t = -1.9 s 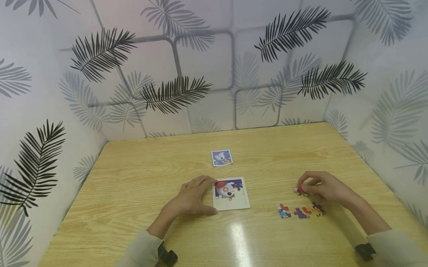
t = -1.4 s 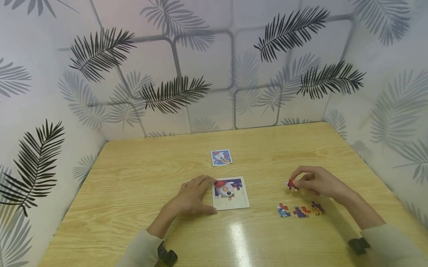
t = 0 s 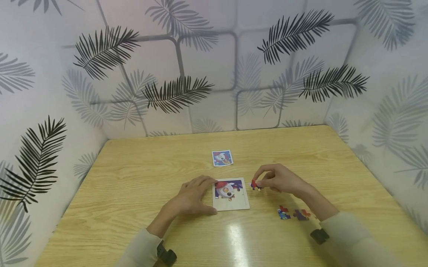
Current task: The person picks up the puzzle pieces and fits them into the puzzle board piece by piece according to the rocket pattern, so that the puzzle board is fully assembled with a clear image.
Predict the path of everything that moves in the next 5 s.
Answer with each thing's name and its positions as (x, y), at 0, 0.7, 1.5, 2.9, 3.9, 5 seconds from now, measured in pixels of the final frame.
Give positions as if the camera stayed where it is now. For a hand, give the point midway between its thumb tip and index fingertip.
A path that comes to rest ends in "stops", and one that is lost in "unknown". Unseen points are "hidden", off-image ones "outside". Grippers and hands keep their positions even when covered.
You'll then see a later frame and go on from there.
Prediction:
red, white and purple puzzle piece: (255, 185) (243, 188) (240, 189) stops
right hand: (253, 179) (242, 181) (238, 184) (240, 185) (249, 183) (272, 193)

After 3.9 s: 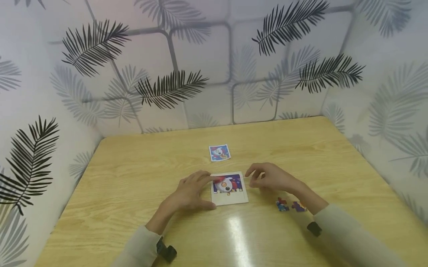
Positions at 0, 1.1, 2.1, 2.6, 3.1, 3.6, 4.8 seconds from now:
blue puzzle piece with red tab: (282, 205) (282, 205) (282, 205) (280, 205) (276, 198) (274, 194) (254, 187)
right hand: (246, 177) (269, 187) (275, 197) (275, 198) (273, 194) (270, 187) (252, 179)

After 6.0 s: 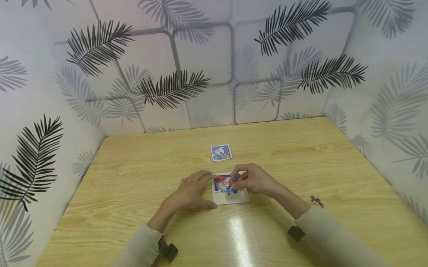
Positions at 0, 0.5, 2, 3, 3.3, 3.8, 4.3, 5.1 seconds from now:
blue puzzle piece with red tab: (231, 189) (225, 192) (220, 196) stops
right hand: (232, 180) (226, 183) (222, 189) (221, 189) (223, 184) (233, 182) (248, 180) (266, 179)

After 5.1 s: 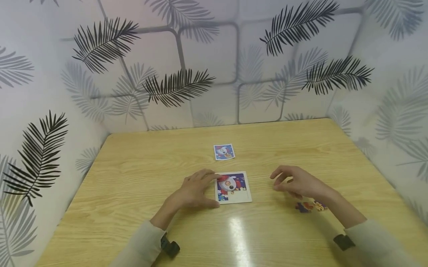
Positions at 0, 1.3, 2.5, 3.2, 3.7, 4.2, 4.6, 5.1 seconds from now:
purple and orange-red puzzle piece: (304, 207) (304, 207) (303, 206) (297, 203) (295, 198) (286, 193) (282, 192) (272, 187)
right hand: (269, 180) (292, 192) (296, 199) (292, 197) (290, 191) (283, 185) (280, 184) (271, 181)

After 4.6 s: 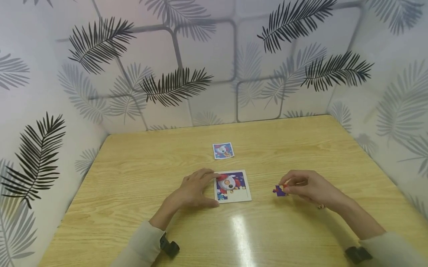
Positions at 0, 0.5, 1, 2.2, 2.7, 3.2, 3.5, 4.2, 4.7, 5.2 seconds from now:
purple and orange-red puzzle piece: (280, 191) (270, 186) (260, 186) (235, 191) (232, 194) stops
right hand: (279, 183) (270, 179) (259, 180) (237, 185) (233, 187) (233, 188) (231, 188) (231, 189) (232, 185) (250, 176)

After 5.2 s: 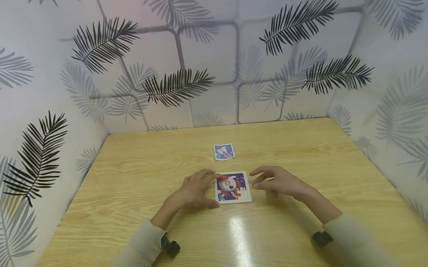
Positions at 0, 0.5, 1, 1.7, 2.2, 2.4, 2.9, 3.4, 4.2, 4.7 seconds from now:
purple and yellow puzzle piece: (320, 203) (320, 203) (320, 203) (320, 203) (320, 203) (320, 203) (321, 202) (319, 201) (312, 199) (304, 198)
right hand: (251, 177) (266, 176) (280, 176) (299, 178) (307, 185) (310, 189) (312, 196) (311, 198) (308, 195) (301, 192)

